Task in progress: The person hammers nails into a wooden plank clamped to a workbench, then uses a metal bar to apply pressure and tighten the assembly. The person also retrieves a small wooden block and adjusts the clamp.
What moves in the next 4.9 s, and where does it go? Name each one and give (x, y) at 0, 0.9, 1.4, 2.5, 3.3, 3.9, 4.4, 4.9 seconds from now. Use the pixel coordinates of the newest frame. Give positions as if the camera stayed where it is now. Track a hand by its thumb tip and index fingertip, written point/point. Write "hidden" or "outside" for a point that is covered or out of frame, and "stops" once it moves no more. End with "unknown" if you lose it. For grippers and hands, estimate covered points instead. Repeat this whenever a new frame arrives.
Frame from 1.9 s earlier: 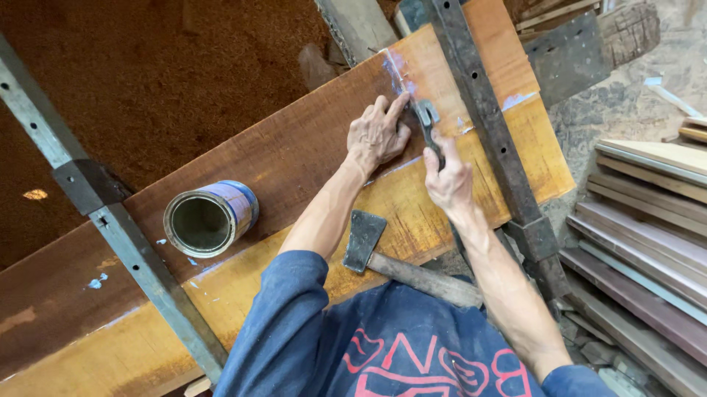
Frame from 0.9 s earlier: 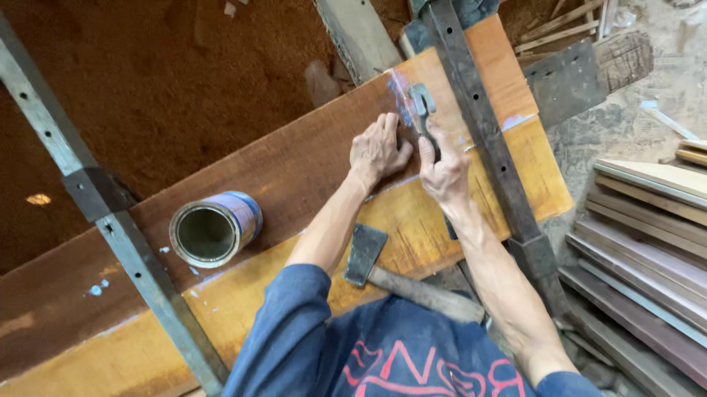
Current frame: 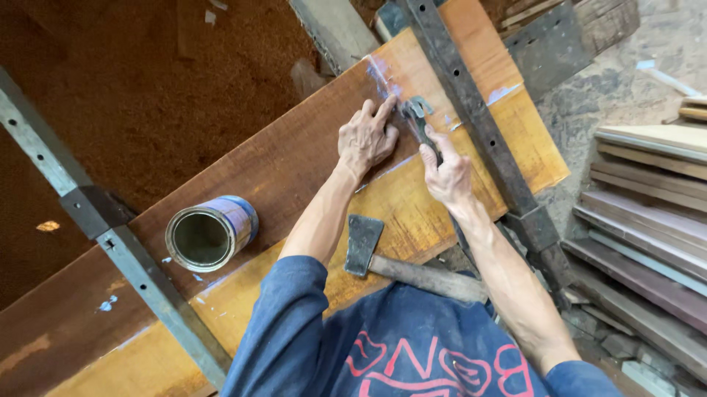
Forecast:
claw hammer with dark handle: (439, 165) (426, 148) (429, 153) (435, 171) (442, 163) (445, 176) (456, 198) (432, 156)
left hand: (393, 126)/(395, 94) (388, 119)/(378, 102) (386, 119)/(380, 104) (385, 121)/(379, 108) (387, 122)/(383, 103) (392, 125)/(398, 97) (382, 154)/(386, 136) (348, 146)/(338, 124)
right hand: (424, 146)/(430, 128) (412, 123)/(415, 105) (413, 134)/(417, 118) (420, 149)/(425, 130) (429, 143)/(435, 127) (434, 168)/(438, 153) (450, 187)/(459, 169) (421, 144)/(424, 124)

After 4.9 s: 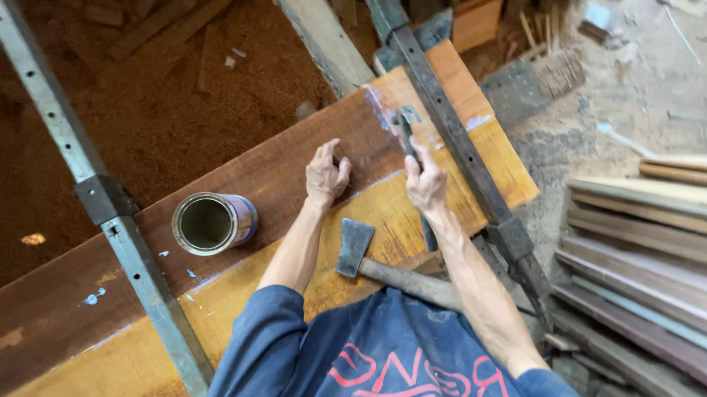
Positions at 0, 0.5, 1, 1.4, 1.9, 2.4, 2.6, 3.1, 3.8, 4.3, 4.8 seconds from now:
claw hammer with dark handle: (418, 174) (408, 223) (407, 243) (407, 243) (407, 243) (407, 243) (407, 243) (407, 243) hidden hidden hidden
left hand: (345, 160)/(338, 141) (340, 156)/(340, 149) (335, 181)/(341, 186) (325, 262)/(325, 266) (351, 274)/(321, 261) (362, 284)/(325, 269) (368, 314)/(341, 297) outside outside outside outside
right hand: (409, 158)/(411, 142) (389, 219)/(395, 197) (399, 255)/(408, 250) (393, 271)/(395, 268) (382, 282)/(384, 277) (382, 279)/(385, 275) (385, 275)/(385, 274) (332, 376)/(329, 367) outside outside outside

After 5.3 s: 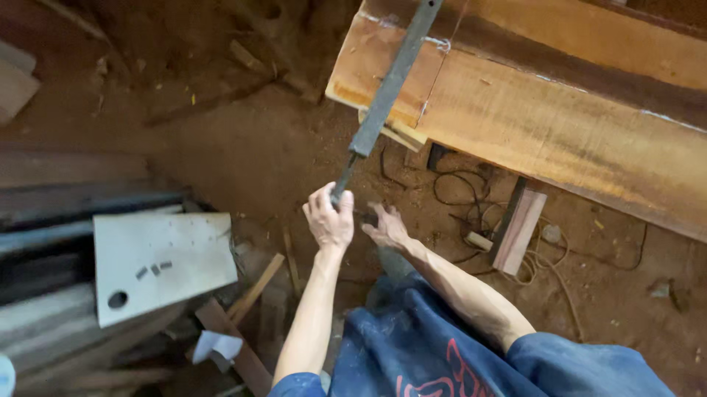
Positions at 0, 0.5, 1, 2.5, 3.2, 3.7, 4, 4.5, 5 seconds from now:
long dark steel bar clamp: (407, 55) (407, 55) (407, 55) (414, 10) (431, 35) stops
left hand: (345, 196)/(330, 186) (357, 185)/(341, 181) (357, 187)/(348, 183) (367, 109)/(373, 125) (364, 117)/(366, 119) stops
right hand: (363, 227)/(371, 202) (364, 220)/(371, 217) (374, 225)/(380, 223) (270, 172)/(266, 169) (281, 163)/(306, 175) (321, 194)/(341, 187) (333, 205)/(344, 196) (341, 219)/(350, 205) (361, 203)/(353, 205)

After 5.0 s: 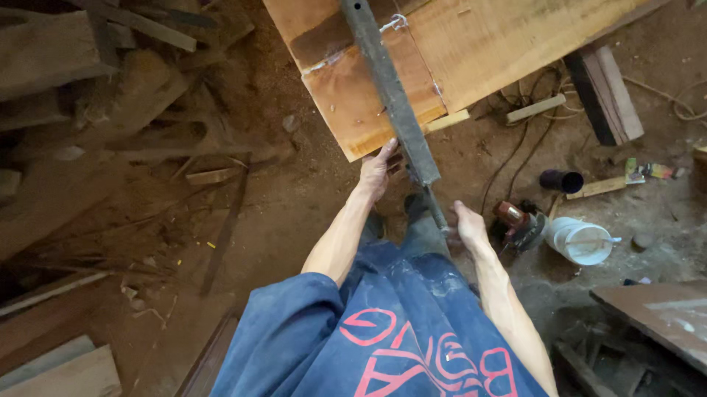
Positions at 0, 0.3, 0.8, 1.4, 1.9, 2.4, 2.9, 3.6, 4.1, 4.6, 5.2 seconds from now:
long dark steel bar clamp: (361, 17) (355, 15) (350, 14) (355, 18) (369, 45) (361, 23) (356, 12) (355, 12) (357, 12) (362, 11) (362, 1)
small pale wooden block with holes: (434, 126) (434, 127) (437, 127) (434, 127) (436, 126) (436, 126) (431, 129) (425, 133) (386, 191) (403, 167) (524, 34)
left hand: (391, 145)/(391, 142) (390, 145)/(389, 142) (389, 142)/(390, 139) (390, 145)/(390, 144) (390, 147)/(393, 147) (392, 148)/(394, 148) (382, 145)/(390, 146) (387, 143)/(393, 141) (363, 188)/(365, 185) (361, 135)/(365, 129) (377, 40)/(349, 34)
right hand: (456, 205)/(448, 211) (443, 206)/(434, 204) (464, 206)/(470, 196) (466, 206)/(478, 199) (458, 202)/(470, 194) (455, 199)/(466, 194) (485, 206)/(491, 202) (430, 224)/(426, 210) (429, 208)/(438, 196) (412, 184)/(420, 170) (444, 151)/(459, 138)

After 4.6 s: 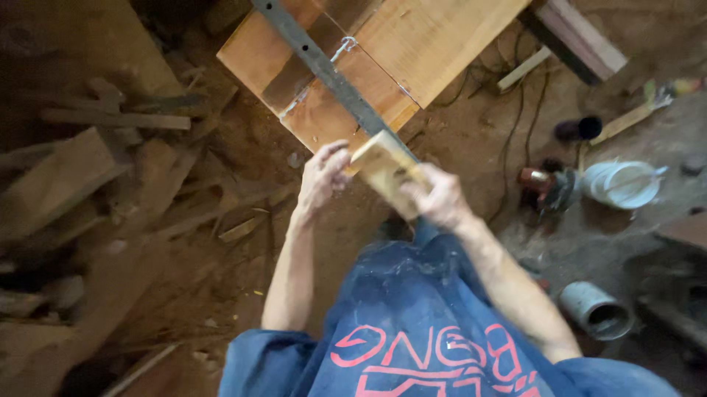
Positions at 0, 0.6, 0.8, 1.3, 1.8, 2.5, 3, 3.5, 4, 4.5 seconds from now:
long dark steel bar clamp: (307, 50) (309, 40) (315, 28) (302, 34) (320, 25) (324, 22) (314, 27) (315, 36) (307, 50) (296, 42)
small pale wooden block with holes: (389, 173) (451, 48) stops
left hand: (343, 157)/(347, 149) (335, 66)/(310, 69) (337, 66)/(305, 68) (335, 66)/(299, 71) (335, 53)/(296, 63) (339, 56)/(303, 62) (337, 62)/(314, 77) (379, 134)/(383, 99) (380, 146)/(402, 121) (315, 75)/(294, 65)
right hand: (404, 186)/(409, 170) (427, 144)/(440, 127) (407, 182)/(415, 159) (404, 185)/(417, 164) (407, 179)/(415, 161) (407, 180)/(419, 159) (408, 179)/(421, 158) (466, 201)/(445, 201) (441, 240)/(431, 232) (409, 198)/(427, 183)

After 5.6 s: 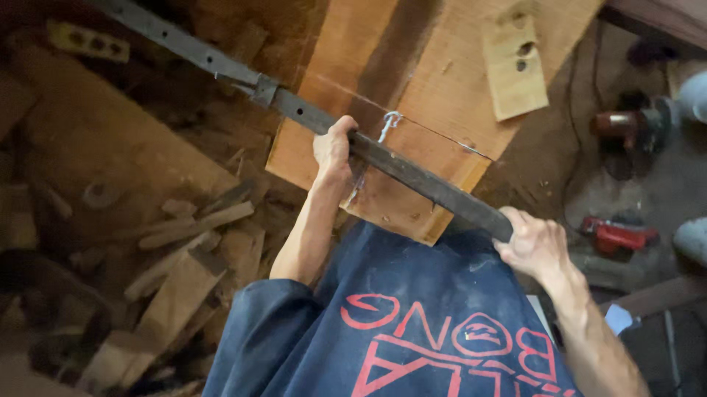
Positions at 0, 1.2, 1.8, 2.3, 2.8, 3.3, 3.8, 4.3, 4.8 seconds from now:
long dark steel bar clamp: (315, 119) (335, 72) (351, 45) (395, 74) (394, 76) (398, 83) (380, 72) (387, 79) (385, 73)
left hand: (352, 121)/(346, 128) (371, 70)/(369, 82) (382, 53)/(376, 80) (504, 161)/(526, 122) (498, 152)/(528, 129) (498, 156)/(524, 131) (503, 150)/(527, 128) (515, 140)/(530, 130) (520, 139)/(535, 126)
right hand: (496, 239)/(501, 209) (531, 173)/(545, 156) (545, 162)/(558, 147) (575, 182)/(595, 163) (657, 168)/(646, 162) (573, 274)/(570, 264) (622, 217)/(598, 207) (649, 210)/(651, 201) (602, 249)/(599, 229)

